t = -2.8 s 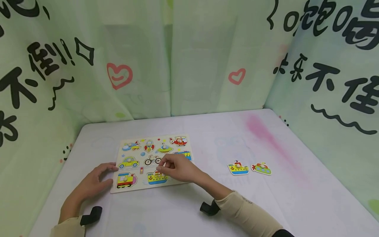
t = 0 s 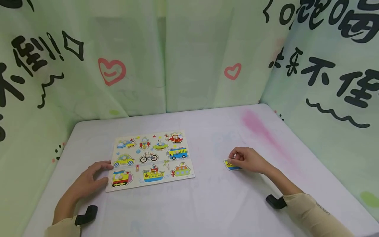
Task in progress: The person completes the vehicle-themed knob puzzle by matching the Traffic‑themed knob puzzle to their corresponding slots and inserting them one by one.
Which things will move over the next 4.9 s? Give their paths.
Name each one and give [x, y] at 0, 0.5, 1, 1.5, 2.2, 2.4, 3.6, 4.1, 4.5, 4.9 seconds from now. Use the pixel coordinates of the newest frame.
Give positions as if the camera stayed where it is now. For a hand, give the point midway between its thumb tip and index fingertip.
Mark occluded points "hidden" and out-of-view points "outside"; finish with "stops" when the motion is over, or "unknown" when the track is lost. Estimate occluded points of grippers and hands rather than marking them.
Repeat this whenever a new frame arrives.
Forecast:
yellow and blue ship puzzle piece: [233, 165] [233, 164] [233, 164] [231, 163] [215, 163] [210, 161] [174, 164] [161, 172] [154, 175] [152, 176]
right hand: [234, 160] [236, 162] [236, 162] [234, 160] [218, 159] [213, 157] [179, 161] [166, 168] [160, 172] [156, 173]

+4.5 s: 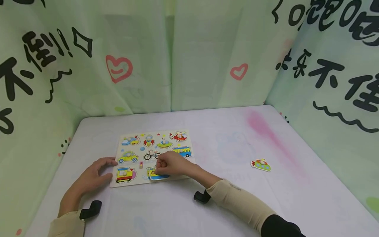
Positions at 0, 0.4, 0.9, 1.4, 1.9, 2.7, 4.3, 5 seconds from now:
right hand: [163, 170] [160, 171] [159, 169] [160, 165] [170, 165] [194, 162] [252, 165] [261, 163]

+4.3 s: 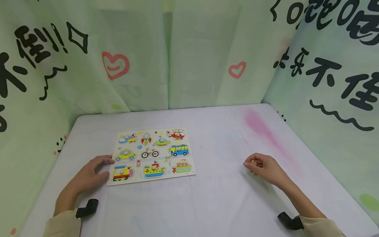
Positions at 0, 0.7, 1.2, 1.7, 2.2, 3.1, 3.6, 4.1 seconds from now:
green submarine puzzle piece: [258, 164] [258, 164] [256, 162] [251, 159] [234, 152] [201, 152] [184, 163] [181, 170]
right hand: [249, 163] [258, 161] [260, 159] [256, 156] [237, 149] [204, 150] [189, 159] [184, 166]

